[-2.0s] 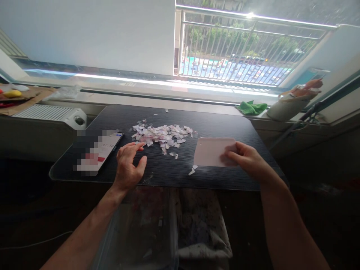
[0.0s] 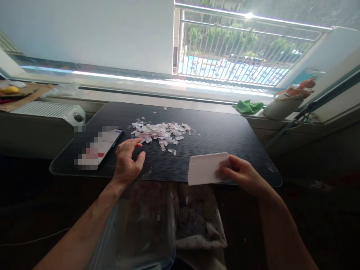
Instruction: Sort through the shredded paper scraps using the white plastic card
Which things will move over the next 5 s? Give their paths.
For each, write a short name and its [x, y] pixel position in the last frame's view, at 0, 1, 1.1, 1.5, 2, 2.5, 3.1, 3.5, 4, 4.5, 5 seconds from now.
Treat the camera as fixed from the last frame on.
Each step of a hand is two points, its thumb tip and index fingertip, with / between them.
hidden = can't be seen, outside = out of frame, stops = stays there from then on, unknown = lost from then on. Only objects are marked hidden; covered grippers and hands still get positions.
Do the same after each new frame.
white plastic card: [209, 169] [192, 147] [193, 148] [190, 149] [181, 151] [174, 152] [194, 151] [208, 155] [207, 165] [207, 169] [211, 169]
left hand: [143, 151]/[143, 140] [166, 156]/[172, 151] [166, 157]/[171, 153] [157, 166]/[163, 162] [145, 156]/[150, 153] [141, 156]/[147, 152] stops
right hand: [217, 168]/[219, 166] [199, 150]/[201, 151] [200, 151]/[203, 152] [197, 152]/[200, 153] [191, 153]/[193, 154] [183, 152]/[186, 152] [200, 151]/[201, 149] [216, 157]/[217, 156] [217, 166]/[216, 164] [217, 169]/[218, 167] [219, 172]/[220, 171]

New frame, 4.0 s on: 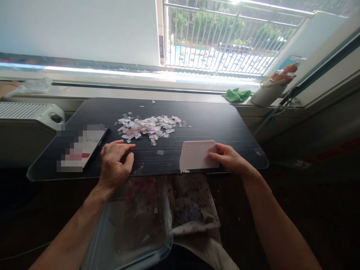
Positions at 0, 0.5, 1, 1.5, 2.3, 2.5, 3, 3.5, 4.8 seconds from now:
white plastic card: [199, 155] [198, 159] [202, 159] [188, 141] [165, 157] [165, 157] [160, 165] [175, 140] [164, 147]
right hand: [207, 155]/[206, 153] [207, 158]/[209, 156] [210, 161]/[211, 159] [193, 144]/[196, 144] [173, 157]/[175, 156] [173, 157]/[175, 157] [169, 164]/[171, 164] [180, 147]/[181, 146] [171, 148]/[174, 149]

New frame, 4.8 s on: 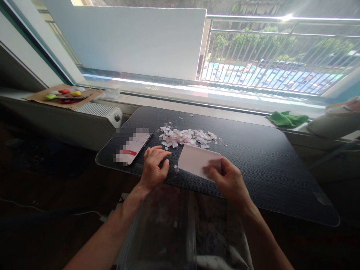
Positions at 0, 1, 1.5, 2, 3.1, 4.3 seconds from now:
white plastic card: [200, 162] [201, 160] [199, 159] [194, 160] [235, 177] [193, 166]
left hand: [166, 159]/[171, 155] [169, 172]/[175, 168] [166, 175]/[171, 169] [165, 179]/[174, 173] [166, 163]/[170, 159] [161, 160]/[167, 157]
right hand: [208, 165]/[210, 167] [210, 166]/[212, 166] [207, 164]/[210, 167] [203, 165]/[206, 168] [245, 180]/[243, 178] [202, 170]/[202, 170]

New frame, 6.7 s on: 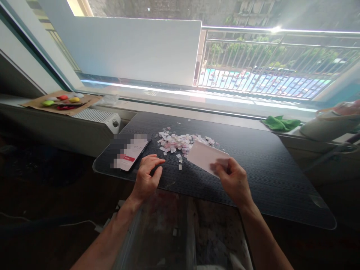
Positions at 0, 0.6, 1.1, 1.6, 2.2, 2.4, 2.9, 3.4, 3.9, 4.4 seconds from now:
white plastic card: [208, 159] [201, 155] [238, 173] [232, 181] [201, 192] [204, 161] [209, 171] [190, 167] [224, 166] [229, 177]
right hand: [213, 163]/[215, 163] [206, 159]/[208, 162] [244, 179]/[246, 180] [239, 186]/[239, 187] [214, 193]/[213, 194] [210, 167]/[210, 166] [218, 173]/[218, 175] [199, 167]/[201, 166] [234, 170]/[233, 169] [240, 181]/[239, 179]

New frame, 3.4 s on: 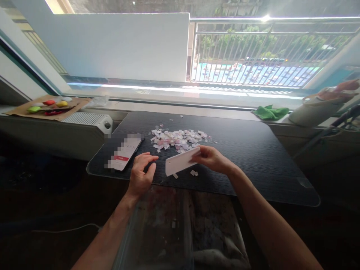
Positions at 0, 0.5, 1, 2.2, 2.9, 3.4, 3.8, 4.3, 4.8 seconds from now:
white plastic card: [183, 161] [215, 158] [221, 168] [224, 176] [207, 147] [202, 143] [202, 155] [209, 160] [210, 163]
left hand: [153, 163]/[157, 160] [154, 163]/[158, 160] [155, 162]/[158, 160] [154, 162]/[157, 159] [155, 163]/[160, 158] [155, 163]/[160, 159] [155, 163]/[159, 159] [167, 170]/[174, 163] [175, 177]/[182, 170]
right hand: [190, 160]/[193, 159] [224, 160]/[224, 160] [231, 170]/[230, 169] [233, 178]/[233, 175] [214, 151]/[215, 149] [209, 148]/[209, 148] [211, 158]/[212, 159] [215, 164]/[215, 164] [218, 168]/[217, 167]

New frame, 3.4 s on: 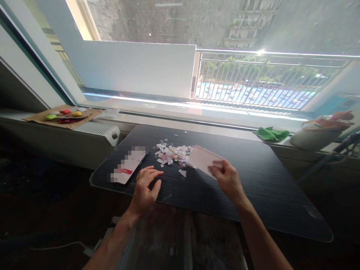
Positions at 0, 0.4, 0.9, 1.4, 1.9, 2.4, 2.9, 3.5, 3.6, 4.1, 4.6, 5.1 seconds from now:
white plastic card: [206, 161] [206, 174] [212, 179] [214, 183] [214, 188] [214, 191] [219, 192] [208, 190] [216, 191] [216, 191] [217, 187] [216, 185]
left hand: [159, 179]/[163, 174] [158, 178]/[162, 174] [170, 187]/[177, 180] [177, 195]/[185, 188] [177, 197]/[184, 190] [176, 198]/[182, 194] [177, 197]/[181, 193] [176, 198]/[182, 195] [176, 198]/[181, 195] [177, 193]/[182, 189] [177, 192]/[182, 188] [176, 191]/[183, 186]
right hand: [212, 167]/[213, 167] [215, 178]/[215, 179] [219, 185]/[218, 185] [222, 189]/[221, 188] [223, 195]/[225, 197] [222, 197]/[222, 197] [225, 198]/[227, 200] [219, 197]/[219, 195] [224, 197]/[224, 196] [223, 197]/[223, 197] [221, 193]/[221, 191] [225, 192]/[225, 193]

